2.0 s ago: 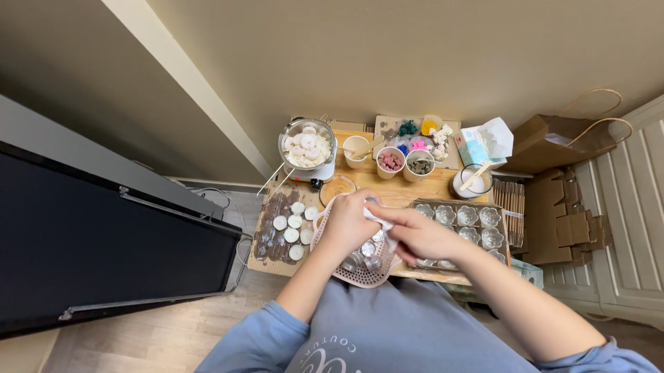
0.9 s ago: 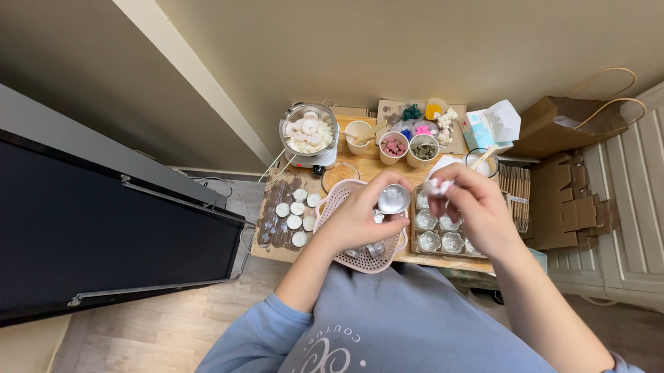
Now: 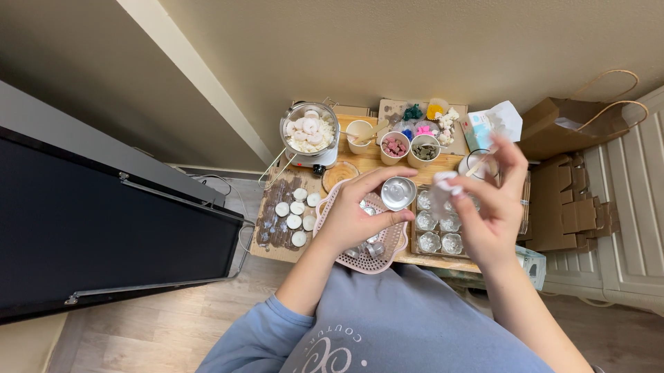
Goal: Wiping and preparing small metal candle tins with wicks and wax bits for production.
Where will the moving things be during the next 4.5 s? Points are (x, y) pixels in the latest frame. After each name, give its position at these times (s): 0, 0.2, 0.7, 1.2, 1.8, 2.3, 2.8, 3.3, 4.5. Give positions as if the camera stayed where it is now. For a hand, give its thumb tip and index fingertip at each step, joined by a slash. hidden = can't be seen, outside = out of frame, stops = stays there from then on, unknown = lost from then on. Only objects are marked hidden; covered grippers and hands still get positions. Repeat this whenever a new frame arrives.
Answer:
white tissue: (444, 191) (442, 185) (435, 187) (404, 192) (420, 199) (410, 187) (403, 180) stops
small metal candle tin: (398, 193) (406, 195) (407, 194) (418, 192) (417, 190) (408, 185) (401, 184) (404, 174) hidden
left hand: (414, 220)/(412, 173) (420, 218)/(422, 167) (418, 215)/(418, 162) (420, 217)/(407, 159) (425, 210)/(420, 170) (413, 200)/(407, 167) (396, 192)/(396, 175) (399, 174)/(398, 157) (392, 179)/(384, 176)
right hand: (452, 196)/(446, 186) (461, 180)/(458, 162) (456, 183)/(445, 166) (424, 190)/(415, 181) (426, 191)/(417, 185) (417, 184)/(415, 181) (413, 184)/(418, 178) (408, 176)/(405, 178) (403, 183)/(407, 180)

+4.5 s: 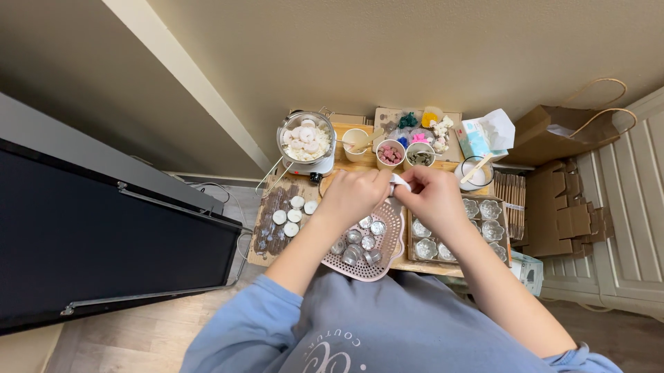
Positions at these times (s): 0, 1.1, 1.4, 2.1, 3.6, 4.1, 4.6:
white tissue: (398, 182) (386, 195) (393, 182) (389, 192) (447, 188) (439, 199) (444, 200)
small metal candle tin: hidden (387, 183) (391, 175) (392, 180) (363, 184) (356, 204) (347, 209)
left hand: (388, 186)/(380, 182) (381, 180)/(374, 177) (386, 178)/(382, 171) (380, 175)/(379, 163) (378, 195)/(362, 172) (365, 212)/(349, 195) (326, 221)/(329, 217)
right hand: (400, 189)/(404, 186) (397, 182)/(393, 183) (389, 184)/(388, 182) (388, 183)/(387, 184) (453, 170)/(450, 176) (448, 185)/(444, 189) (451, 183)/(448, 189)

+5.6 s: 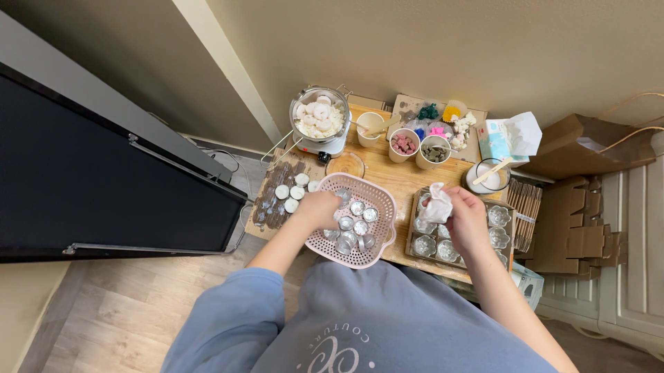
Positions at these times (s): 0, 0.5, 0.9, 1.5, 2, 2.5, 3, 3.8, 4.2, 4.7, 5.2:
white tissue: (436, 205) (404, 193) (375, 192) (371, 209) (371, 195) (377, 190) (378, 175) (406, 170) (388, 170) (373, 184) (384, 174)
small metal candle tin: hidden (389, 188) (374, 193) (376, 206) (362, 193) (361, 189) (359, 183) (372, 177) (366, 178) (367, 182) (339, 170)
left hand: (332, 224)/(333, 210) (402, 215)/(403, 176) (389, 210)/(388, 186) (380, 215)/(385, 199) (365, 206)/(369, 189) (366, 197)/(370, 181) (366, 205)/(370, 189) (381, 180)/(378, 165) (371, 186)/(373, 163) (374, 187)/(372, 170) (356, 188)/(352, 164)
right hand: (449, 191)/(441, 195) (415, 190)/(419, 183) (382, 208)/(385, 193) (380, 223)/(371, 211) (383, 236)/(370, 186) (391, 230)/(358, 185) (392, 207)/(357, 178) (403, 186)/(389, 186) (377, 190)/(367, 167) (384, 187)/(372, 197) (373, 189)/(375, 179)

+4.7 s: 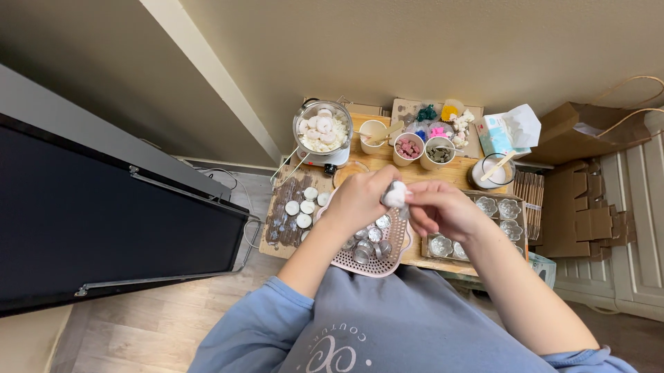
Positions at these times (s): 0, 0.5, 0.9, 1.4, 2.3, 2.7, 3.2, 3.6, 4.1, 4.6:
white tissue: (395, 195) (404, 183) (409, 181) (406, 173) (401, 175) (403, 185) (412, 179) (404, 189) (415, 206) (426, 196)
small metal candle tin: (390, 194) (362, 185) (376, 180) (388, 182) (397, 193) (397, 193) (397, 191) (394, 194) (402, 195) (397, 194)
left hand: (397, 198)/(394, 181) (380, 201)/(375, 177) (368, 183)/(390, 180) (381, 183)/(382, 179) (399, 207)/(394, 198) (399, 209)/(394, 199) (401, 214)/(395, 196) (404, 214)/(396, 206) (408, 214)/(399, 203) (391, 210)/(394, 202)
right hand: (407, 197)/(396, 207) (394, 199)/(396, 189) (412, 189)/(408, 179) (408, 182)/(411, 172) (409, 180)/(405, 175) (407, 187)/(400, 184) (413, 189)/(403, 177) (409, 196)/(405, 180) (416, 193)/(404, 200) (438, 183)/(422, 196)

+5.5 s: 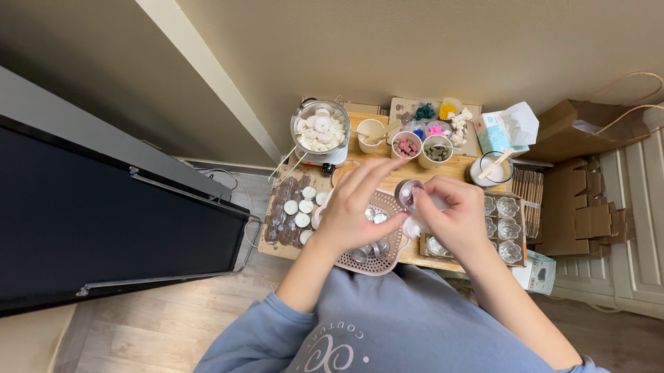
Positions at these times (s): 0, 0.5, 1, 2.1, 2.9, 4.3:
white tissue: (414, 222) (426, 215) (451, 187) (451, 212) (453, 223) (411, 193)
small metal candle tin: (410, 194) (395, 194) (366, 193) (371, 202) hidden hidden
left hand: (405, 213)/(400, 165) (398, 212)/(398, 175) (372, 199)/(367, 178) (373, 215)/(362, 199) (374, 229)/(368, 225) (386, 216)/(384, 185)
right hand: (417, 191)/(420, 196) (422, 210)/(421, 205) (446, 185)/(458, 170) (446, 210)/(451, 199) (449, 220)/(451, 210) (409, 202)/(415, 178)

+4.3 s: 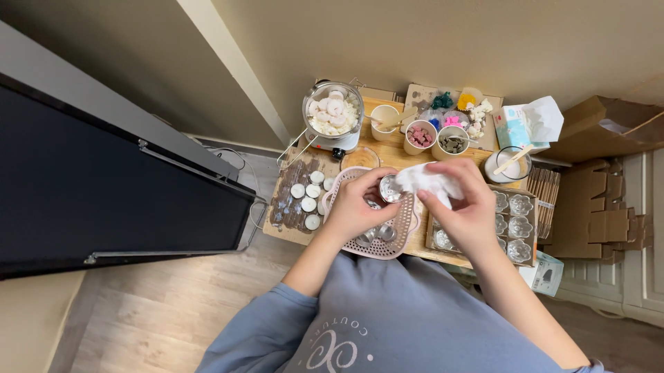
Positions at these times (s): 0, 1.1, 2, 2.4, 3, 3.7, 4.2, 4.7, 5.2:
white tissue: (427, 182) (379, 198) (389, 212) (390, 204) (412, 163) (410, 166) (378, 181) (392, 193) (409, 205)
small metal candle tin: (390, 189) (378, 193) (385, 213) (384, 205) (366, 175) (368, 180) (379, 183) (384, 187) hidden
left hand: (398, 205)/(398, 173) (383, 192)/(381, 181) (380, 235)/(379, 219) (382, 231)/(382, 223) (390, 188)/(381, 175) (399, 189)/(387, 178) (400, 199)/(393, 177) (388, 201)/(381, 186) (388, 188)/(387, 184)
right hand: (424, 191)/(432, 167) (386, 198)/(370, 186) (409, 223)/(379, 220) (406, 215)/(405, 207) (424, 172)/(413, 172) (416, 169)/(415, 155) (394, 197)/(382, 180) (384, 182)/(401, 186) (388, 190)/(398, 200)

